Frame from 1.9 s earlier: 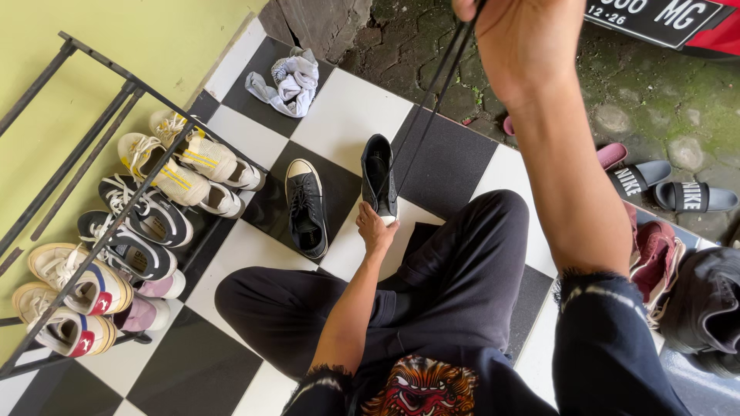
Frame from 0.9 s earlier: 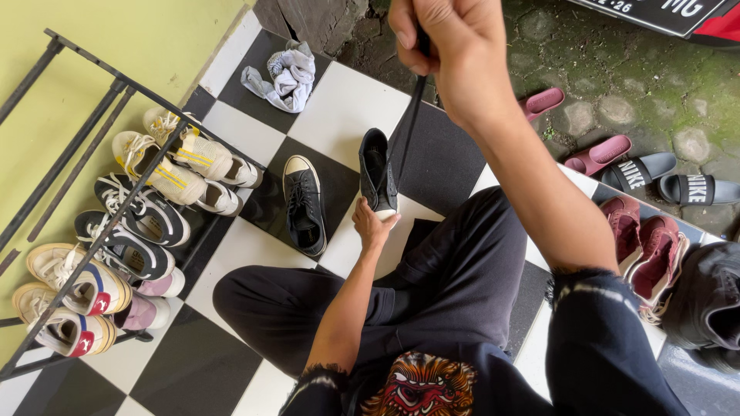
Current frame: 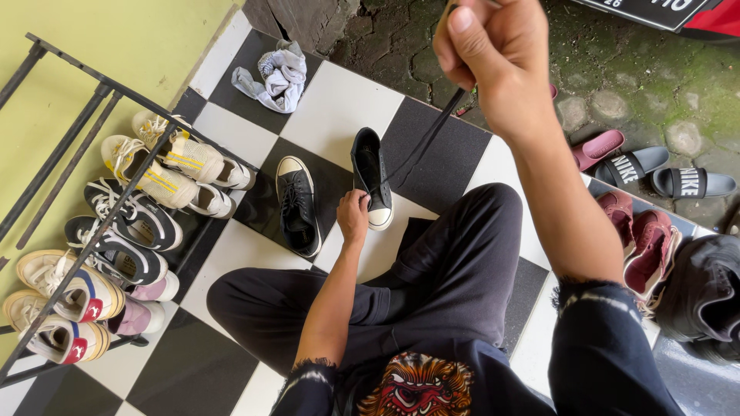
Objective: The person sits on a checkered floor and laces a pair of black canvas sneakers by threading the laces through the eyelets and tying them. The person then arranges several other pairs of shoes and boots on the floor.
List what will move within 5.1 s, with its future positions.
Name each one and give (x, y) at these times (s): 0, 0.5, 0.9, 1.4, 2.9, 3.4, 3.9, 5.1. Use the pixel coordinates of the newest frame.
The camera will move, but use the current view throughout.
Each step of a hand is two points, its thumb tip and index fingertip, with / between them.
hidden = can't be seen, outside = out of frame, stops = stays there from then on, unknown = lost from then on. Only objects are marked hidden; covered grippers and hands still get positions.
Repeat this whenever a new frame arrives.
black canvas sneaker with white toe cap: (298, 207) (298, 207) (293, 191) (307, 202) (324, 199) (323, 199) (320, 198) (321, 189)
black shoelace: (437, 125) (453, 129) (434, 166) stops
black shoelace: (294, 198) (294, 198) (294, 198) (294, 198) (314, 191) (317, 190) (315, 191) (338, 191)
left hand: (368, 195)/(365, 195) (369, 202)/(355, 181) (318, 207)/(317, 197) (304, 224)/(288, 209) (298, 191)/(302, 197) (281, 180)/(274, 179) (326, 216)/(310, 208) (339, 200)/(340, 193)
right hand: (463, 18)/(454, 21) (436, 23)/(446, 29) (414, 122)/(420, 113) (382, 196)/(382, 187) (356, 245)/(348, 223) (356, 246)/(348, 224) (326, 212)/(320, 200) (367, 185)/(370, 188)

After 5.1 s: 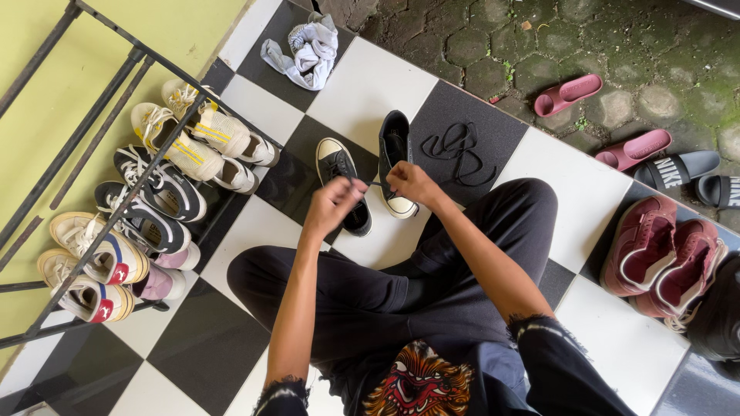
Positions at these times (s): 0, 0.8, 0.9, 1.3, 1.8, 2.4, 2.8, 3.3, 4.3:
black canvas sneaker with white toe cap: (341, 179) (348, 186) (348, 189) (346, 193) (345, 193) (352, 198) (354, 198) (355, 197) (362, 200)
black shoelace: (358, 181) (347, 183) (347, 185) (346, 188) (342, 186) (325, 203) (329, 196) (327, 200) (362, 190)
left hand: (359, 192)/(361, 184) (340, 196)/(335, 196) (339, 196)/(335, 196) (341, 195)/(337, 186) (330, 189)/(328, 192) (288, 185)/(277, 178) (297, 185)/(311, 187) (275, 190)/(304, 183) (348, 221)/(328, 206)
right hand: (389, 176)/(391, 179) (365, 196)/(365, 184) (362, 210)/(372, 187) (360, 193)/(361, 181) (355, 199)/(358, 189) (358, 200)/(365, 197) (355, 196)/(364, 188) (359, 195)/(370, 200) (376, 181)/(383, 189)

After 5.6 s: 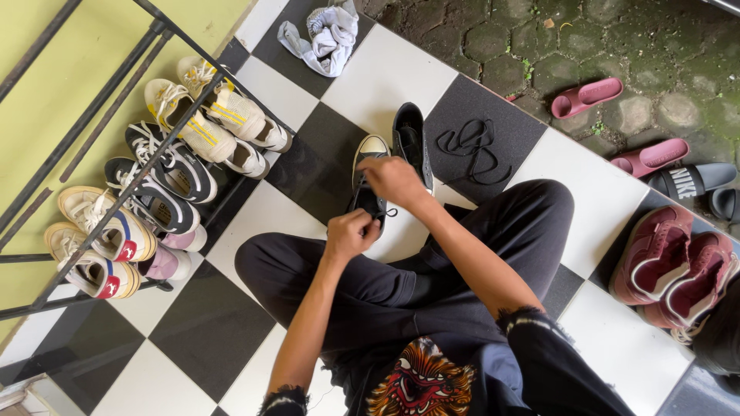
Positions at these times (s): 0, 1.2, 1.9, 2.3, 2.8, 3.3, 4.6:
black canvas sneaker with white toe cap: (369, 191) (379, 169) (379, 172) stops
black shoelace: (365, 194) (374, 165) (377, 164) (379, 162) (375, 158) (378, 166) (386, 162)
left hand: (375, 220)/(367, 228) (360, 174)/(356, 181) (365, 168)/(362, 167) (365, 167)/(362, 166) (355, 157)/(351, 160) (332, 172)/(329, 161) (386, 191)/(359, 156)
right hand: (367, 173)/(362, 169) (393, 188)/(395, 178) (387, 167)/(390, 164) (389, 161)/(391, 162) (392, 158)/(397, 159) (413, 155)/(416, 152) (414, 134)/(413, 135)

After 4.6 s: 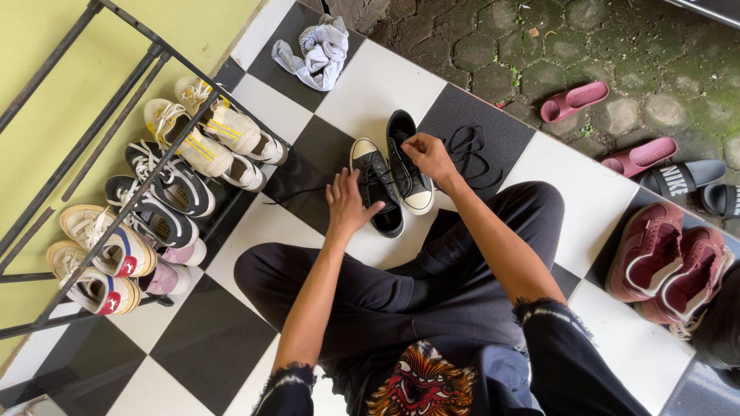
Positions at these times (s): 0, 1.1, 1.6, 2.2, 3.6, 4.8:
black shoelace: (379, 177) (371, 177) (377, 198) (376, 180) (373, 175) (376, 181)
left hand: (381, 205)/(352, 172) (355, 189)/(349, 190) (438, 221)/(440, 208) (358, 180)/(352, 169) (366, 178)/(363, 178) (337, 178)/(337, 167)
right hand: (405, 148)/(404, 149) (420, 151)/(427, 161) (353, 177)/(352, 174) (390, 197)/(397, 184) (375, 178)/(379, 174) (396, 169)/(396, 166)

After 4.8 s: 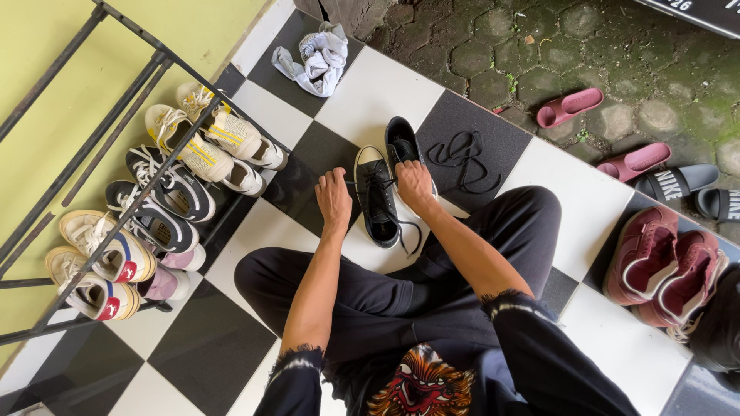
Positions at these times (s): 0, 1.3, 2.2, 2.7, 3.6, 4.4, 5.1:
black shoelace: (379, 188) (372, 175) (387, 197) (383, 189) (382, 193) (378, 190) (368, 186)
left hand: (341, 185)/(341, 174) (323, 162)/(313, 160) (441, 248)/(439, 224) (358, 182)/(357, 181) (377, 184)/(367, 188) (358, 180)/(361, 188) (337, 176)/(338, 186)
right hand: (400, 177)/(399, 173) (405, 144)/(416, 143) (371, 181)/(379, 182) (390, 182)/(391, 178) (378, 190)/(386, 184) (386, 183)/(391, 175) (383, 185)/(389, 186)

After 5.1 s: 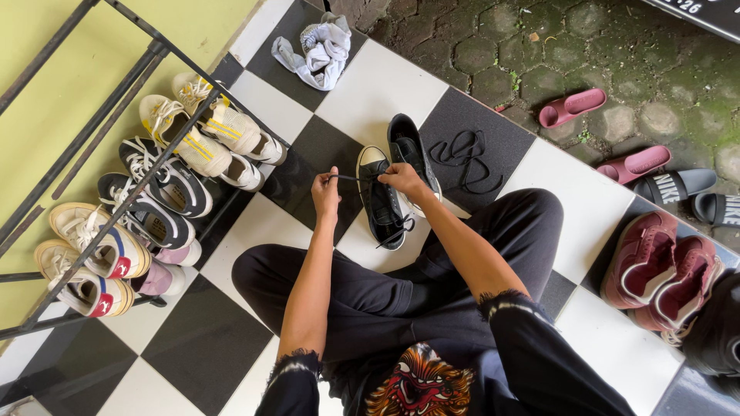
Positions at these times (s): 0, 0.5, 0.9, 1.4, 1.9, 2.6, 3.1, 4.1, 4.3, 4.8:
black shoelace: (365, 180) (361, 177) (362, 172) (365, 170) (367, 171) (380, 213) (381, 185) (375, 183) stops
left hand: (334, 170)/(335, 179) (325, 155)/(318, 166) (311, 149)/(314, 163) (326, 151)/(310, 164) (334, 153)/(322, 161) (424, 260)/(420, 242) (371, 178)/(364, 175) (367, 181)/(362, 173) (374, 184)/(365, 179) (368, 179)/(363, 178)
right hand: (381, 179)/(387, 180) (395, 171)/(402, 173) (396, 156)/(405, 157) (400, 144)/(398, 143) (406, 143)/(424, 144) (387, 210)/(397, 215) (389, 174)/(391, 169) (380, 182)/(381, 170) stops

